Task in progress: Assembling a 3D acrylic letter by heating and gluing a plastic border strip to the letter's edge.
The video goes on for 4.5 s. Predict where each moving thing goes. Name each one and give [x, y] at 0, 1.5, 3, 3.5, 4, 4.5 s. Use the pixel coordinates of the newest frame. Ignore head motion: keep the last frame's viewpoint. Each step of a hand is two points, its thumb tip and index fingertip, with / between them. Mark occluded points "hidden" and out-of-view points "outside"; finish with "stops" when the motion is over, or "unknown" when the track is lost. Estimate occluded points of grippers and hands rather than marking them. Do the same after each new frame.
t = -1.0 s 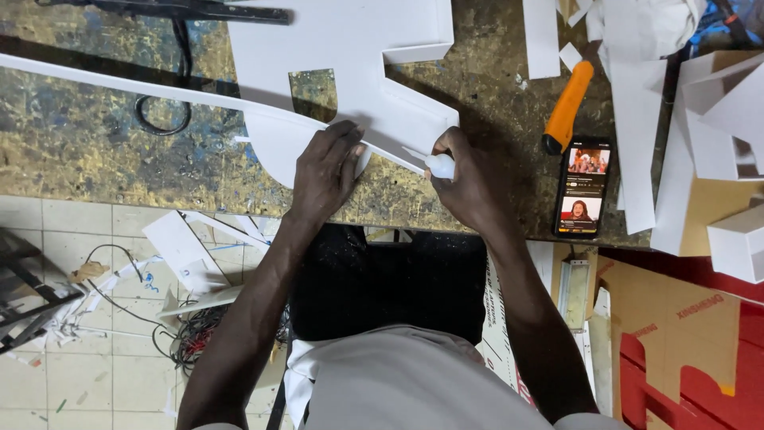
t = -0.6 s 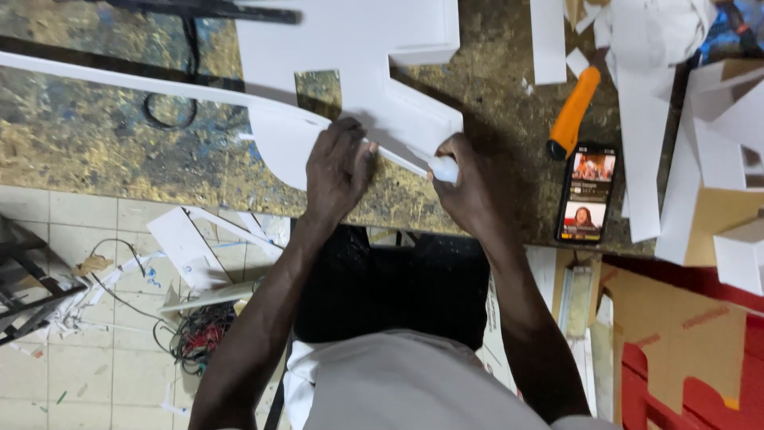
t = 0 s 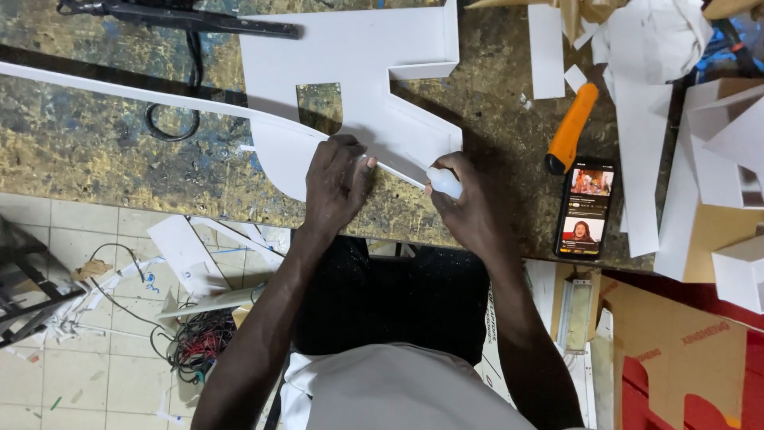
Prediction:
small white glue bottle: [444, 182] [433, 129] [481, 158] [500, 165] [505, 170] [505, 170]
white acrylic letter R: [358, 88] [358, 88] [358, 88] [358, 88] [358, 88] [345, 112]
long white plastic border strip: [227, 109] [283, 112] [287, 116] [235, 114] [226, 122] [202, 129]
left hand: [372, 158]/[367, 151] [373, 163]/[367, 150] [367, 162]/[363, 157] [367, 158]/[361, 153] [352, 161]/[364, 152] [352, 188]/[359, 172]
right hand: [423, 189]/[426, 170] [417, 140]/[422, 121] [465, 166]/[469, 153] [489, 171]/[506, 154] [486, 202]/[484, 198] [465, 211]/[453, 186]

